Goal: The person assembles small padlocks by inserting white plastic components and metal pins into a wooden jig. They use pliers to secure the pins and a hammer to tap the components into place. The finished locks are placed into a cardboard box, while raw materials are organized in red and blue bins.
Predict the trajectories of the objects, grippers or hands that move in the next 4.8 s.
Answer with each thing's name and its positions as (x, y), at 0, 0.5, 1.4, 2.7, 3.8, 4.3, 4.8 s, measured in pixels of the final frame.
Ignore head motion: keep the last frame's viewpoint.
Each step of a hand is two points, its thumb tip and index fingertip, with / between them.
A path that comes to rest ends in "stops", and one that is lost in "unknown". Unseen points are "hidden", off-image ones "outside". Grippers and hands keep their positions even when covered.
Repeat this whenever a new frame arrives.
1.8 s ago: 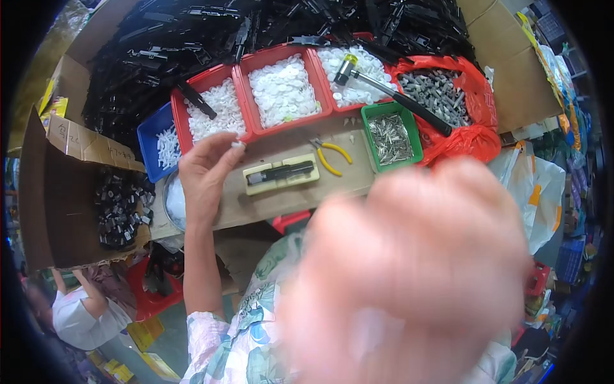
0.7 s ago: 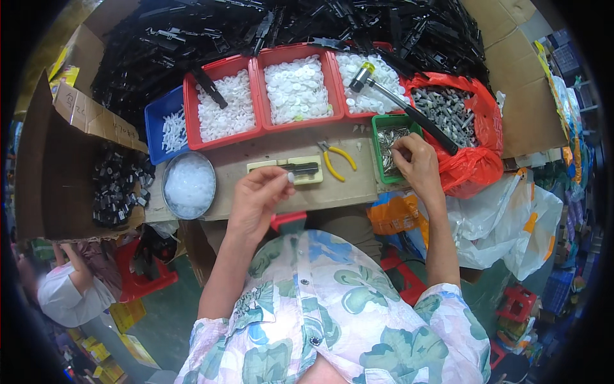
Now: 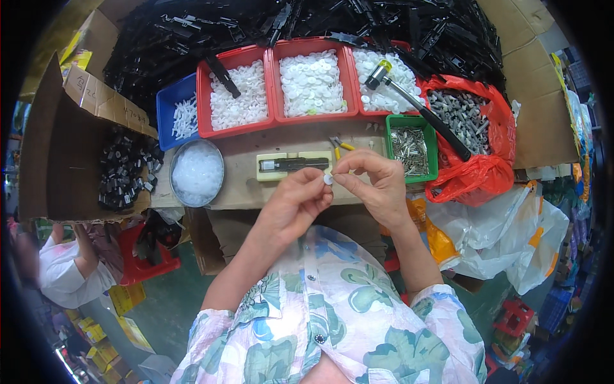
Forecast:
small white plastic gear: (328, 179) (319, 180) (286, 166) hidden hidden hidden hidden
thin metal pin: (332, 174) (320, 178) hidden hidden hidden hidden hidden
thin metal pin: hidden hidden hidden hidden (375, 142) (330, 140) (326, 142)
left hand: (318, 178)/(322, 176) (312, 185)/(316, 169) (286, 186)/(284, 169) (287, 175)/(284, 160) (302, 102)/(299, 101) (318, 134)/(320, 131) (319, 139)/(321, 136)
right hand: (336, 178)/(337, 172) (326, 185)/(327, 177) (296, 165)/(295, 159) (395, 148)/(396, 142) (382, 145)/(384, 141) (337, 138)/(339, 133) (330, 146)/(333, 142)

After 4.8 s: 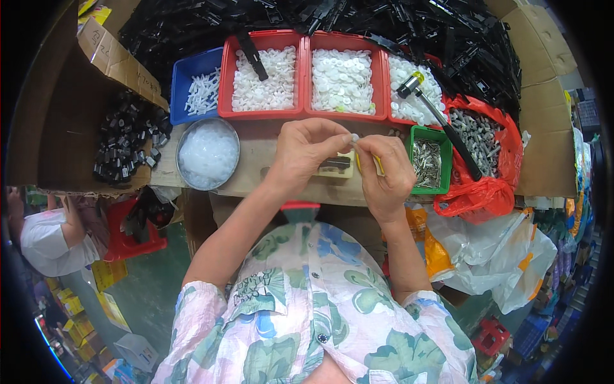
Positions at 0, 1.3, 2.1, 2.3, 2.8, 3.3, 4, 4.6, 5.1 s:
small white plastic gear: (354, 138) (326, 160) (305, 159) (305, 158) hidden hidden hidden hidden hidden
small white plastic gear: hidden hidden hidden hidden hidden hidden hidden (397, 126) (382, 133)
thin metal pin: (355, 142) (327, 160) hidden hidden hidden hidden hidden hidden hidden
thin metal pin: hidden hidden hidden hidden hidden hidden hidden (399, 138) (383, 141)
left hand: (347, 138)/(349, 135) (325, 172)/(321, 147) (295, 183)/(308, 165) (295, 183)/(309, 164) (343, 156)/(348, 145) (410, 124)/(416, 121) (406, 116)/(410, 114) (395, 120)/(393, 121) (378, 130)/(377, 128)
right hand: (358, 147)/(363, 143) (332, 163)/(335, 158) (316, 164)/(318, 160) (317, 165)/(317, 159) (413, 162)/(420, 159) (416, 166)/(419, 161) (423, 167)/(425, 163) (401, 146)/(406, 147) (385, 149)/(392, 151)

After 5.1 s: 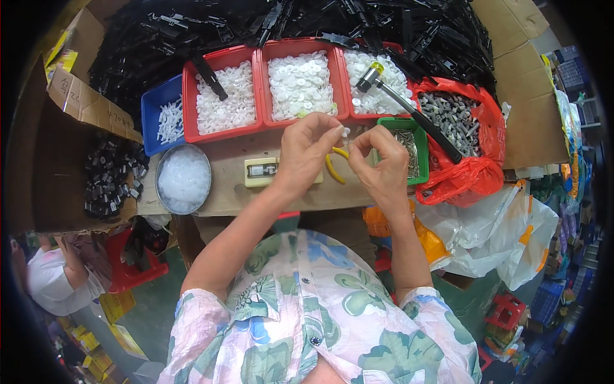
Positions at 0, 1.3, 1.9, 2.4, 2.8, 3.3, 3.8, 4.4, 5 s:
small white plastic gear: (345, 132) (297, 172) (288, 168) (283, 169) (281, 171) hidden hidden hidden hidden
thin metal pin: (347, 140) (296, 169) (289, 166) hidden hidden hidden hidden hidden hidden
left hand: (341, 129)/(341, 128) (297, 179)/(293, 159) (287, 186)/(278, 159) (284, 195)/(283, 178) (282, 193)/(282, 176) (280, 192)/(283, 175) (281, 194)/(284, 175) (179, 171)/(171, 159) (144, 165)/(134, 161)
right hand: (351, 148)/(359, 148) (307, 174)/(307, 168) (300, 172)/(298, 165) (295, 170)/(293, 166) (296, 170)/(290, 162) (299, 176)/(288, 167) (442, 117)/(443, 114) (451, 113)/(451, 111) (461, 107)/(461, 106)

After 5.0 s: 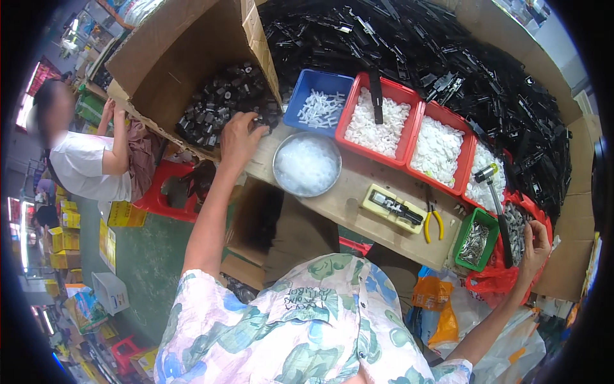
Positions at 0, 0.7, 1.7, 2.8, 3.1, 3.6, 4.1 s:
grey plastic sleeve piece: hidden (508, 250) (486, 228) (406, 221) (412, 219) stops
thin white plastic rod: hidden hidden (323, 146) (383, 210) (391, 212) (396, 208) (400, 210)
left hand: (264, 127)/(255, 118) (319, 108)/(319, 105) (318, 143)/(321, 139) (369, 205)/(372, 200) (377, 211)/(385, 200) (389, 215)/(400, 201) (395, 212)/(399, 206)
right hand: (529, 225)/(529, 224) (520, 239)/(516, 238) (486, 232)/(485, 229) (406, 219)/(398, 214) (415, 219)/(412, 216) (422, 218)/(423, 218) (413, 218)/(420, 216)

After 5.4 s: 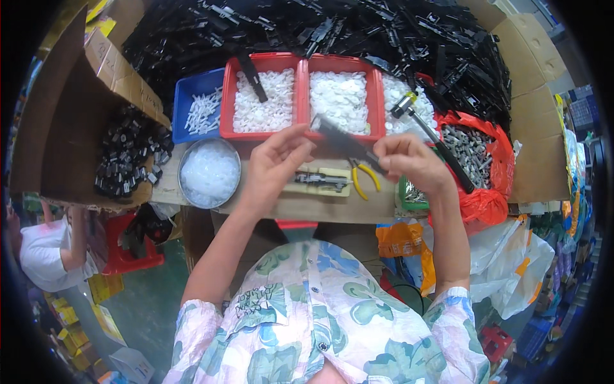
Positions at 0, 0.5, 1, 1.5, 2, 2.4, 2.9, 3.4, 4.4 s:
small mallet with yellow tip and black handle: (436, 141) (436, 141) (436, 141) (435, 142) (406, 171) (399, 208) (379, 211) (379, 201) (360, 204)
flat black plastic cover: (347, 143) (317, 172) (309, 177) (317, 179) (318, 177) (318, 178) (320, 178) (314, 177) (311, 176)
left hand: (305, 147)/(308, 131) (287, 158)/(293, 157) (264, 160)/(266, 152) (310, 194)/(306, 175) (304, 192)/(311, 179) (305, 192)/(313, 179) (307, 191)/(314, 180) (308, 199)/(314, 182) (301, 197)/(306, 184)
right hand: (382, 159)/(382, 164) (331, 186)/(332, 165) (322, 189)/(322, 172) (408, 135)/(416, 122) (399, 169)/(400, 154) (383, 201)/(383, 175) (370, 203)/(366, 176) (360, 188)/(360, 155) (349, 197)/(347, 175)

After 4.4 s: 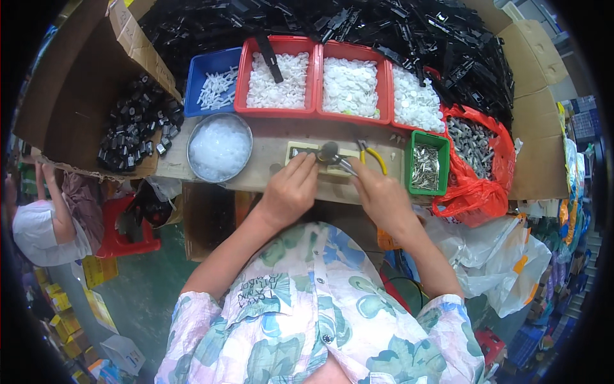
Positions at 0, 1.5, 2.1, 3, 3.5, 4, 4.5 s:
small mallet with yellow tip and black handle: (369, 182) (430, 149) stops
yellow-handled pliers: (370, 156) (370, 156) (364, 169) (382, 171) (377, 184) (377, 200) (373, 161)
long black plastic housing: (319, 159) (325, 142) (320, 167) (328, 171) (331, 177) (324, 210) (313, 179)
flat black plastic cover: (319, 156) (324, 142) (320, 167) (328, 171) (331, 177) (325, 210) (313, 179)
left hand: (309, 177)/(315, 164) (324, 156)/(325, 130) (312, 161)/(328, 161) (331, 172)/(335, 158) (344, 184)/(340, 164) (337, 183)/(334, 215) (301, 146)/(334, 156)
right hand: (357, 177)/(356, 155) (387, 165)/(394, 153) (374, 164)/(375, 163) (378, 187)/(371, 180) (374, 193)/(375, 193) (374, 208)/(378, 207) (375, 177)/(376, 166)

